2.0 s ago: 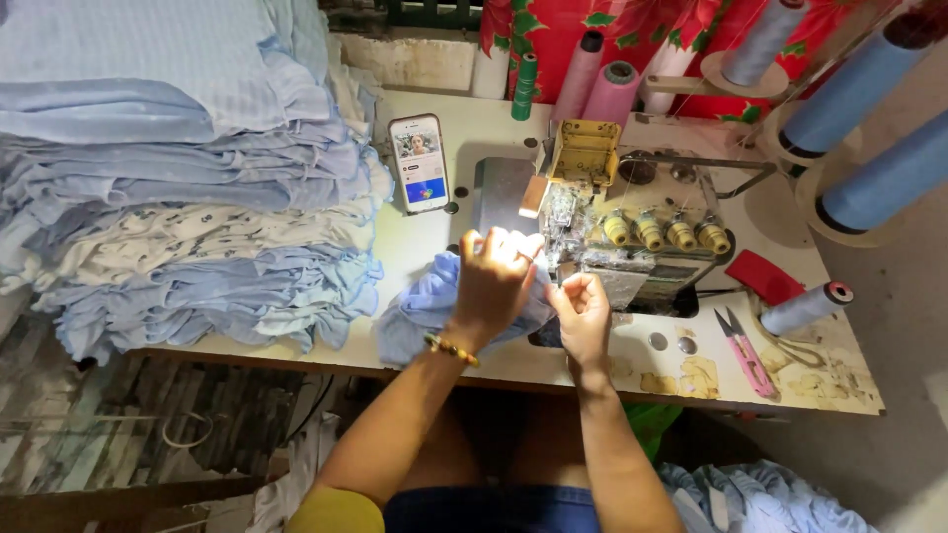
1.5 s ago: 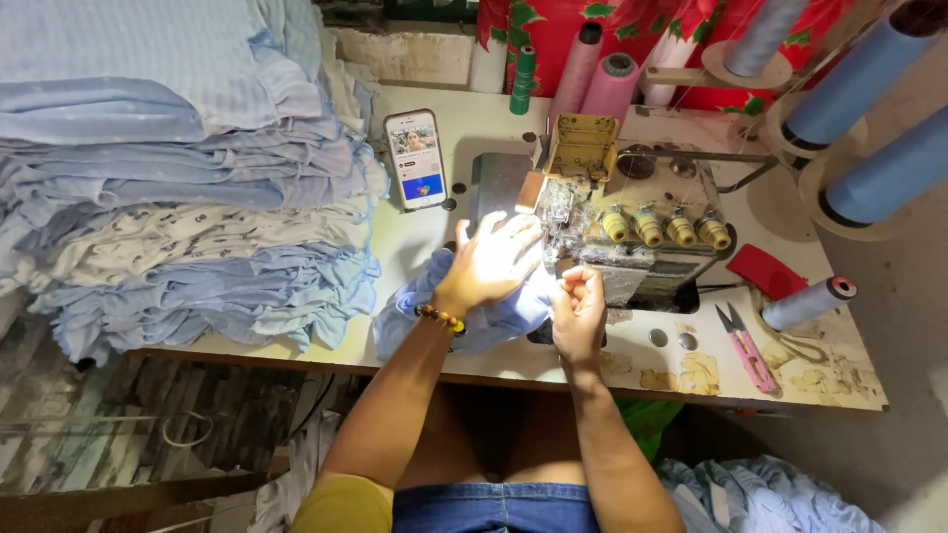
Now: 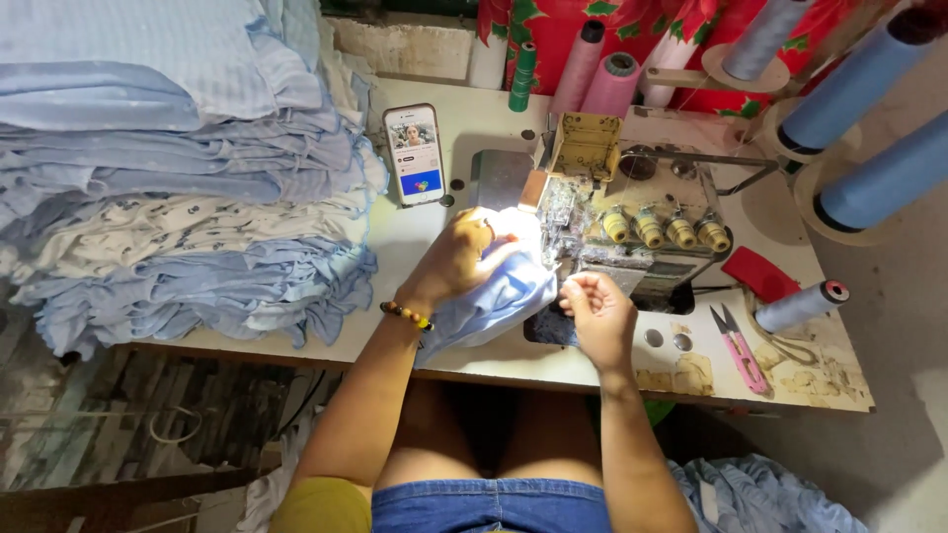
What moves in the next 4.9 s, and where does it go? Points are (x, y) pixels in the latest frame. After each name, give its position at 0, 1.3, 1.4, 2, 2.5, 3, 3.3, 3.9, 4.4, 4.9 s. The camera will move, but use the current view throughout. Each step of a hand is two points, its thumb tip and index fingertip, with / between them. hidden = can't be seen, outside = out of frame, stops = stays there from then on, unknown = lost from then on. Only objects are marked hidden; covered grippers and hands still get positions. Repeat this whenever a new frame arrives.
light blue garment: (486, 296) (443, 278) (440, 274) (436, 268) (435, 264) (436, 258) (433, 258) (441, 268) stops
left hand: (512, 250)/(501, 250) (565, 317)/(564, 296) (565, 298)/(543, 291) (538, 264)/(533, 247) (539, 250)/(529, 237) (537, 250)/(525, 235) (534, 237)/(521, 228) (544, 289)/(529, 287) (526, 266)/(526, 251) (529, 254)/(525, 245)
right hand: (569, 284)/(569, 281) (565, 308)/(563, 308) (570, 305)/(566, 308) (544, 317)/(553, 309) (546, 298)/(552, 295) (553, 298)/(556, 296) (551, 290)/(551, 285) (535, 303)/(533, 303) (529, 310)/(524, 308) (527, 297)/(530, 292)

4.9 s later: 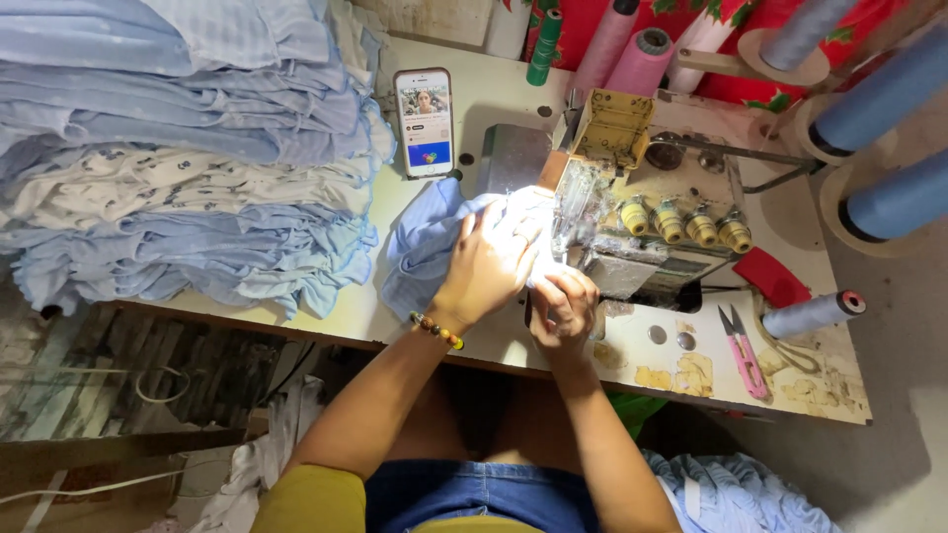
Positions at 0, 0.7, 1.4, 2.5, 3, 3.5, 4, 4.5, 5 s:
light blue garment: (441, 244) (445, 253) (449, 256) (452, 261) (438, 248) (441, 262) (437, 259) (437, 246) (433, 255)
left hand: (538, 243)/(534, 231) (523, 301)/(525, 289) (548, 322)/(541, 291) (554, 331)/(569, 315) (519, 292)/(528, 284) (538, 308)/(537, 312) (550, 266)/(543, 236) (529, 245)/(527, 205) (511, 243)/(499, 207)
right hand: (531, 286)/(535, 282) (539, 281)/(556, 271) (538, 291)/(555, 272) (541, 290)/(552, 280) (547, 291)/(554, 289) (548, 293)/(547, 290) (547, 283)/(554, 274) (646, 293)/(652, 290) (766, 355)/(764, 350)

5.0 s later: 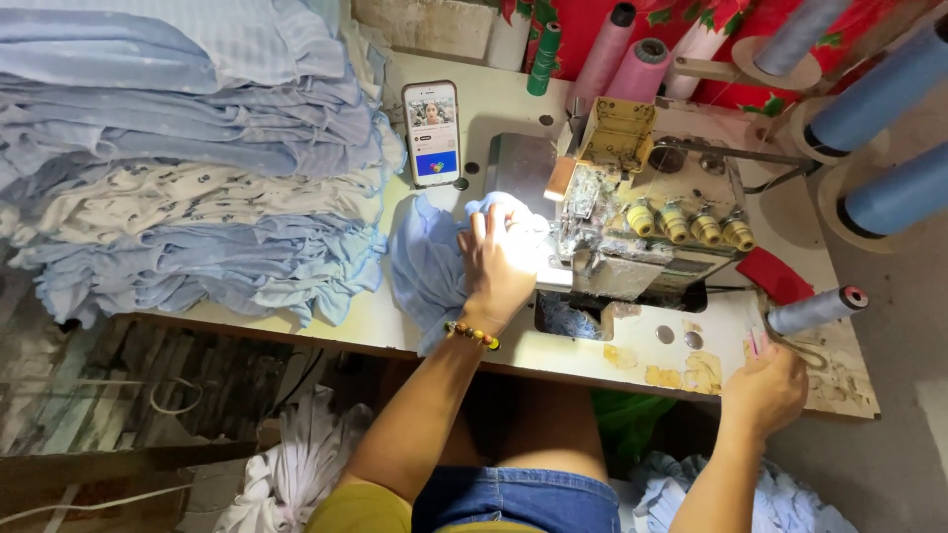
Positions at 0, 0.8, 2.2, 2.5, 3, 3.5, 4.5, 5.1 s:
light blue garment: (444, 262) (438, 270) (434, 306) (422, 285) (418, 267) (421, 287) (425, 306) (434, 314)
pink thread snips: (755, 348) (567, 278) (736, 354) (744, 367) stops
left hand: (520, 249)/(508, 215) (516, 249)/(511, 231) (390, 180)/(372, 155) (496, 361)/(479, 321) (485, 311)/(478, 294) (428, 320)/(426, 316) (417, 308)/(415, 295) (406, 310)/(415, 290)
right hand: (773, 355)/(771, 350) (566, 285)/(578, 265) (714, 347)/(739, 336) (540, 336)/(539, 315) (500, 309)/(500, 306) (457, 323)/(464, 315) (474, 322)/(481, 325) (493, 317)/(497, 316)

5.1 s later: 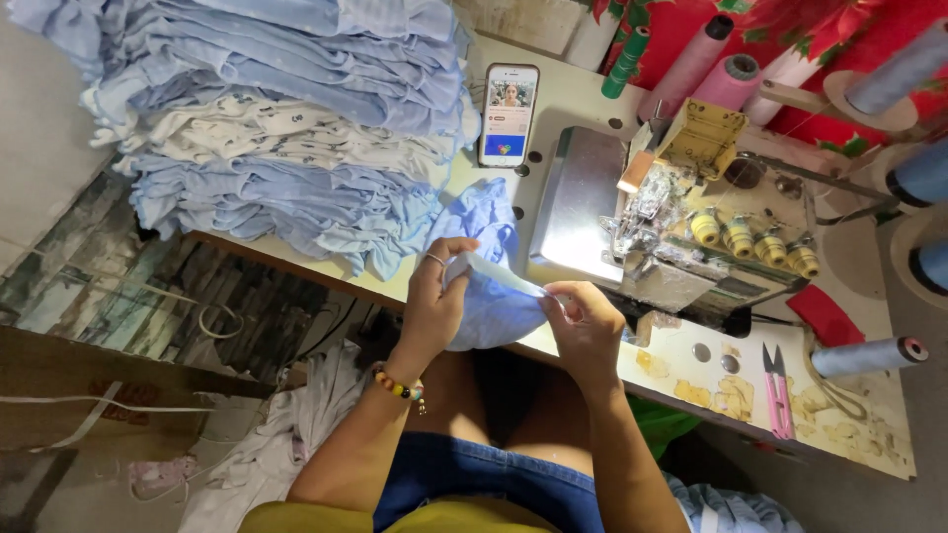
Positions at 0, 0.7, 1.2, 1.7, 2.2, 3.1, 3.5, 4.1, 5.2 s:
light blue garment: (489, 278) (534, 301) (535, 298) (537, 296) (543, 293) (534, 302) (542, 260) (524, 241) (526, 231)
left hand: (464, 269)/(477, 251) (598, 252)/(580, 222) (602, 238)/(600, 234) (615, 231)/(621, 218) (617, 208)/(617, 200) (612, 304)/(598, 261) (574, 244)/(575, 194) (581, 255)/(595, 248) (594, 243)/(594, 241)
right hand: (544, 292)/(549, 292) (615, 288)/(616, 296) (616, 275)/(627, 272) (624, 278)/(641, 266) (630, 272)/(642, 262) (591, 290)/(617, 273) (625, 293)/(622, 296) (631, 301)/(629, 301) (628, 287)/(627, 291)

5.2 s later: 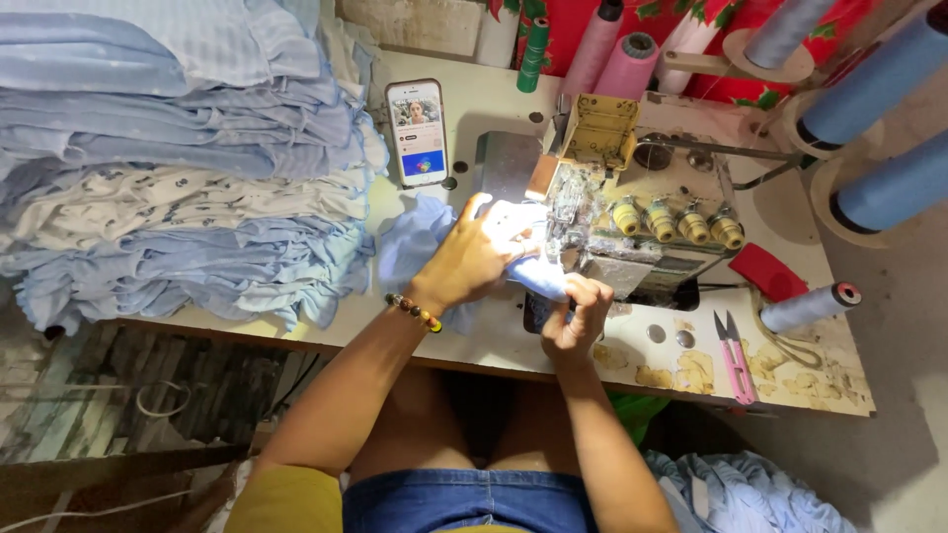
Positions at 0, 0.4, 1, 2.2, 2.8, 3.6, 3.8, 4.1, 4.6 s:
light blue garment: (452, 252) (459, 241) (443, 255) (445, 274) (446, 281) (448, 283) (448, 287) (470, 282) (427, 269)
left hand: (522, 252)/(523, 248) (519, 237)/(528, 228) (543, 289)/(535, 275) (539, 311)/(531, 280) (524, 317)/(523, 293) (527, 315)/(533, 318) (537, 318)/(538, 323) (462, 294)/(504, 255) (532, 287)/(535, 269)
right hand: (564, 290)/(564, 294) (561, 280)/(563, 283) (539, 300)/(534, 299) (540, 286)/(547, 272) (543, 283)/(547, 281) (552, 290)/(549, 270) (552, 302)/(547, 279) (552, 288)/(550, 288) (547, 289)/(553, 290)

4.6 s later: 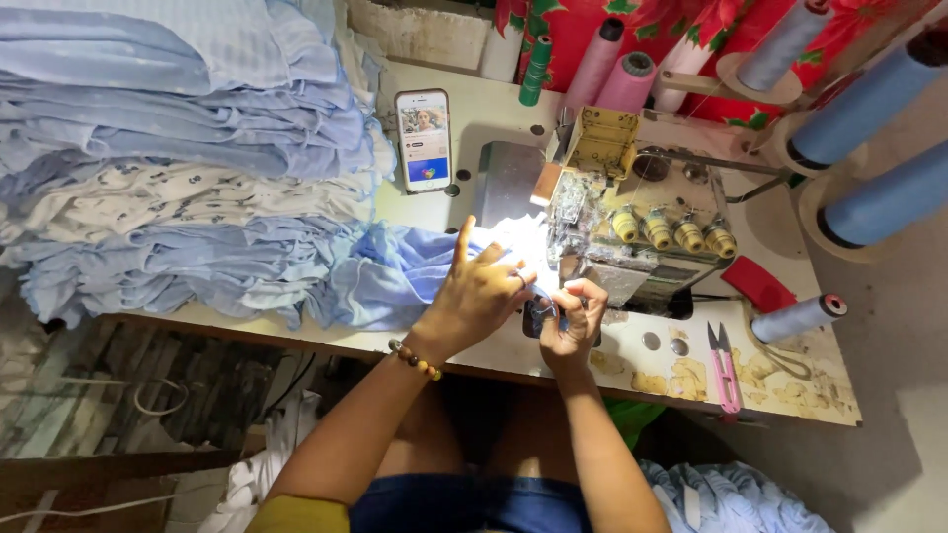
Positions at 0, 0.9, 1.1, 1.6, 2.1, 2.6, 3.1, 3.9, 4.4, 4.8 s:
light blue garment: (430, 274) (436, 274) (438, 275) (432, 273) (429, 276) (415, 284) (501, 283) (558, 244) (419, 248) (280, 133)
pink thread snips: (724, 370) (724, 370) (724, 370) (728, 362) (556, 275) (600, 302) (725, 369) stops
left hand: (532, 294)/(536, 276) (536, 293)/(550, 287) (547, 285)/(550, 283) (529, 244)/(525, 203) (501, 247)/(496, 227) (497, 237)/(495, 221) (486, 182)/(498, 184) (428, 296)/(445, 270) outside/(15, 6) unknown
right hand: (546, 297)/(552, 298) (591, 305)/(596, 303) (665, 333)/(688, 323) (756, 356)/(752, 356) (555, 286)/(569, 265) (597, 305)/(614, 290) (642, 299)/(661, 286) (740, 38)/(735, 49) unknown

